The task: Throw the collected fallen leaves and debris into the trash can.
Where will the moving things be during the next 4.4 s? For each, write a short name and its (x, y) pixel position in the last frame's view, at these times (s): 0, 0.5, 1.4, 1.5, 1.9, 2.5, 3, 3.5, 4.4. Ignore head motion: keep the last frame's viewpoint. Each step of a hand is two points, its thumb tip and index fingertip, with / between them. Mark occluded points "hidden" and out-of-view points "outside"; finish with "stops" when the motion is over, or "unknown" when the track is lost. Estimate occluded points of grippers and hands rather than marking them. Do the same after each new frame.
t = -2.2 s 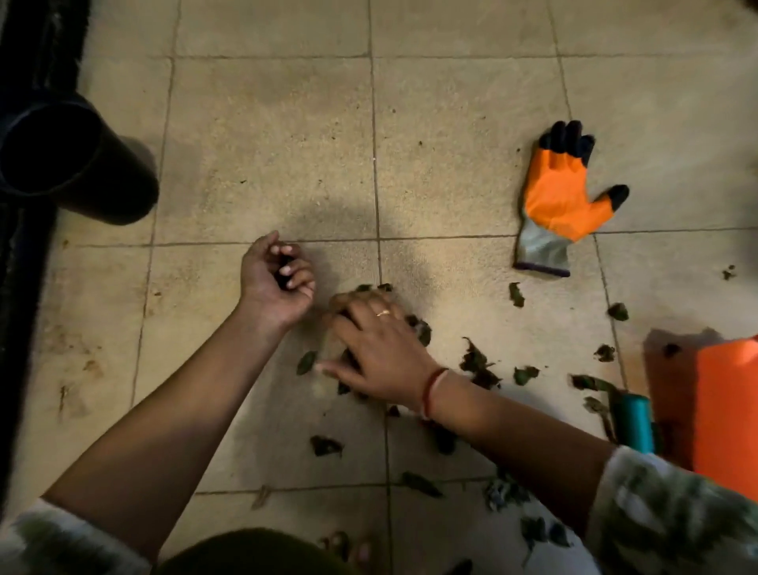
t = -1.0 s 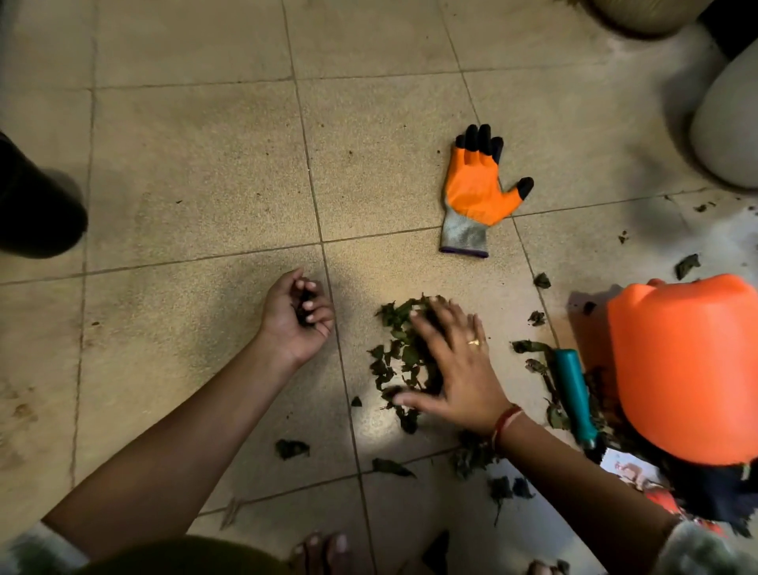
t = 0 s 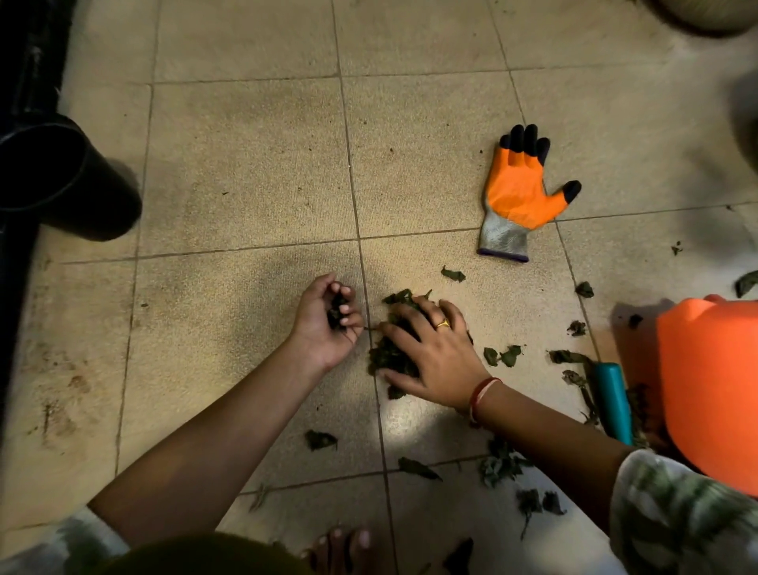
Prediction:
bunch of fallen leaves and debris: (336, 312) (340, 318) hidden hidden hidden (335, 309) (283, 306) (251, 308) (337, 331)
left hand: (339, 274)/(337, 288) (344, 282)/(344, 294) (369, 256)/(400, 262) (374, 261)/(401, 260) (374, 272)/(408, 273) (332, 269)/(323, 286) (278, 267)/(266, 286) (246, 267)/(233, 285) (331, 287)/(334, 302)
right hand: (381, 369)/(383, 325) (393, 285)/(397, 282) (345, 273)/(346, 294) (354, 270)/(350, 286) (355, 282)/(385, 226) (411, 311)/(431, 274) (336, 376)/(327, 333) (288, 370)/(284, 328) (361, 259)/(365, 288)

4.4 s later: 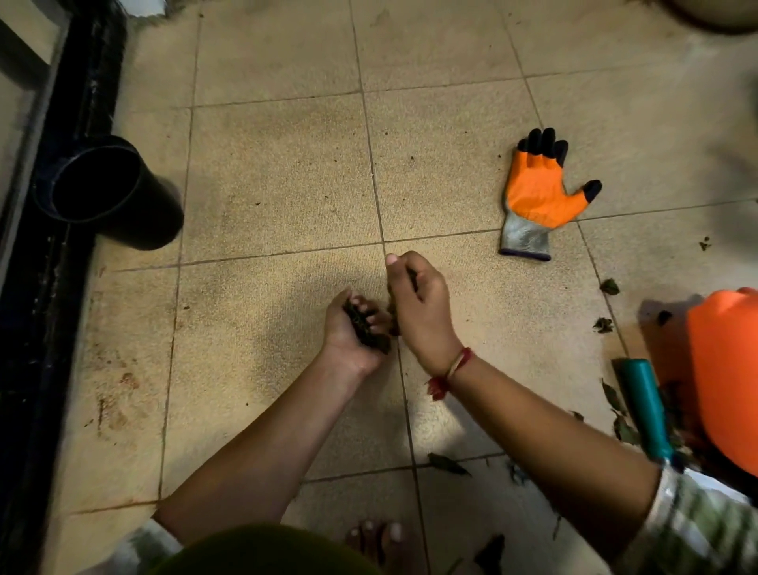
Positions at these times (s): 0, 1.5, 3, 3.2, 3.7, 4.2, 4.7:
bunch of fallen leaves and debris: (365, 328) (475, 231) (596, 317) (599, 309) (571, 307) (542, 295) (539, 293)
orange pump spray bottle: (726, 379) (726, 379) outside outside outside (735, 122) (735, 122)
teal-handled hand rake: (647, 410) (647, 410) (647, 410) (647, 410) (647, 410) (647, 410) (667, 441)
left hand: (358, 288)/(363, 301) (484, 191)/(476, 204) (587, 269)/(598, 289) (595, 260)/(596, 282) (559, 261)/(569, 279) (532, 255)/(539, 270) (531, 254)/(536, 270)
right hand: (388, 259)/(393, 285) (547, 235)/(541, 207) outside outside outside outside (614, 395)/(625, 363)

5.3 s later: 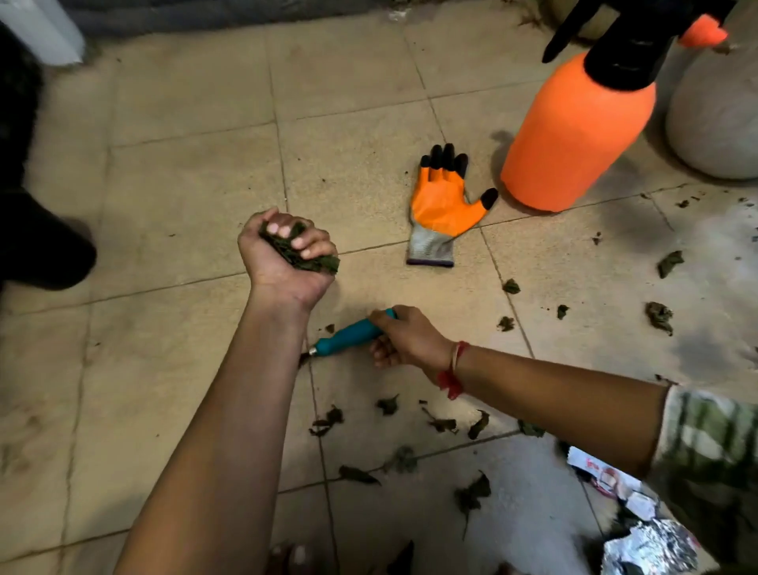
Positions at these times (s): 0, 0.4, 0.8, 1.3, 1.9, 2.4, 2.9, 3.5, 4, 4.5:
bunch of fallen leaves and debris: (296, 251) (263, 265) (270, 267) (277, 285) (356, 289) (423, 293) (363, 305) (408, 317) (443, 315) (475, 313)
teal-handled hand rake: (346, 338) (306, 365) stops
left hand: (286, 212)/(277, 232) (247, 227)/(241, 248) (254, 231)/(247, 250) (266, 247)/(256, 266) (350, 252)/(343, 269) (419, 256)/(411, 271) (361, 267)/(353, 284) (407, 282)/(399, 298) unknown
right hand: (365, 310)/(370, 324) (341, 333)/(316, 317) (421, 401)/(407, 398) (382, 451)/(373, 434) (420, 468)/(403, 453) (537, 489)/(525, 436) (427, 409)/(418, 397) (515, 344)/(509, 339) (659, 211)/(682, 196) (576, 295)/(569, 260)

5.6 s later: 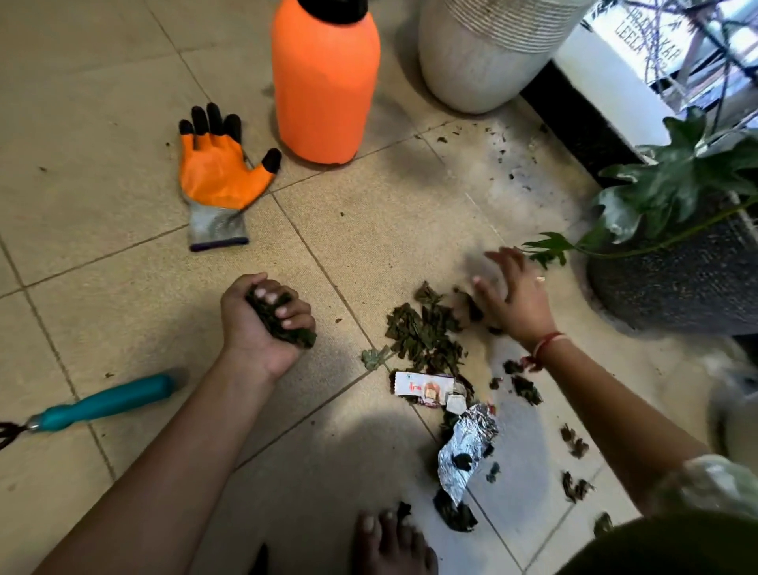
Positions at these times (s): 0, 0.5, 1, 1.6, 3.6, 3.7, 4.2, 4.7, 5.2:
bunch of fallen leaves and debris: (278, 320) (297, 331) (285, 334) (309, 349) hidden (340, 340) (270, 329) (306, 347) (317, 347)
white and red wrapper: (424, 388) (424, 388) (407, 385) (385, 337) (333, 290) (343, 288) (269, 317) hidden hidden
silver foil wrapper: (465, 449) (465, 449) (429, 425) (355, 394) (355, 394) (355, 394) (323, 403) (313, 336) (317, 337)
left hand: (273, 278)/(262, 296) (297, 289)/(285, 305) (282, 290)/(271, 309) (307, 309)/(299, 324) unknown
right hand: (475, 276)/(485, 254) (436, 471)/(452, 380) (392, 400)/(396, 326) (392, 327)/(386, 309) (309, 310)/(325, 226) (310, 311)/(333, 227) (345, 416)/(316, 384) (312, 328)/(310, 309) (330, 332)/(310, 305)

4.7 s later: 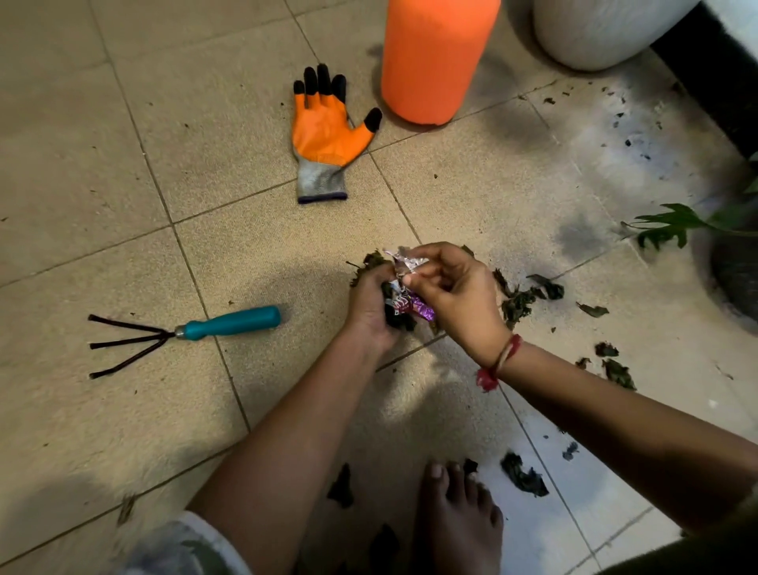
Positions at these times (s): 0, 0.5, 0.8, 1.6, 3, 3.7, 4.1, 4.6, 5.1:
bunch of fallen leaves and debris: (396, 299) (407, 300) (395, 286) (374, 277) (349, 176) hidden hidden hidden hidden
silver foil wrapper: (409, 285) (411, 288) (395, 278) (373, 266) (343, 153) hidden hidden hidden hidden
left hand: (400, 271)/(421, 270) (409, 261)/(431, 270) (397, 257)/(414, 258) (373, 248)/(383, 258) (362, 126)/(362, 149) unknown
right hand: (406, 279)/(406, 260) (424, 284)/(406, 256) (550, 314)/(579, 281) (440, 318)/(451, 259) (419, 153)/(423, 188) unknown

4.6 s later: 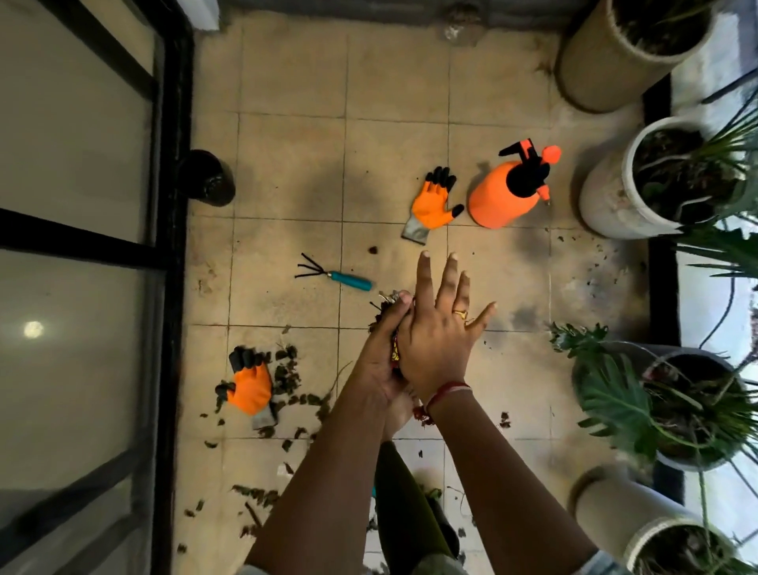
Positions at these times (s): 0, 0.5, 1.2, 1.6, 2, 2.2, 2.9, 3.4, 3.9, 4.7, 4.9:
bunch of fallen leaves and debris: (392, 332) (320, 401) (391, 400) (374, 408) (358, 414) (367, 411) (390, 387) (391, 381) (386, 380) stops
silver foil wrapper: (396, 351) (325, 412) (388, 401) (371, 408) (354, 415) (363, 413) (386, 388) (388, 382) (383, 381) stops
left hand: (415, 298)/(432, 306) (328, 367)/(360, 365) (392, 379)/(394, 387) unknown
right hand: (410, 297)/(428, 256) (330, 365)/(323, 347) (442, 388)/(455, 380) unknown

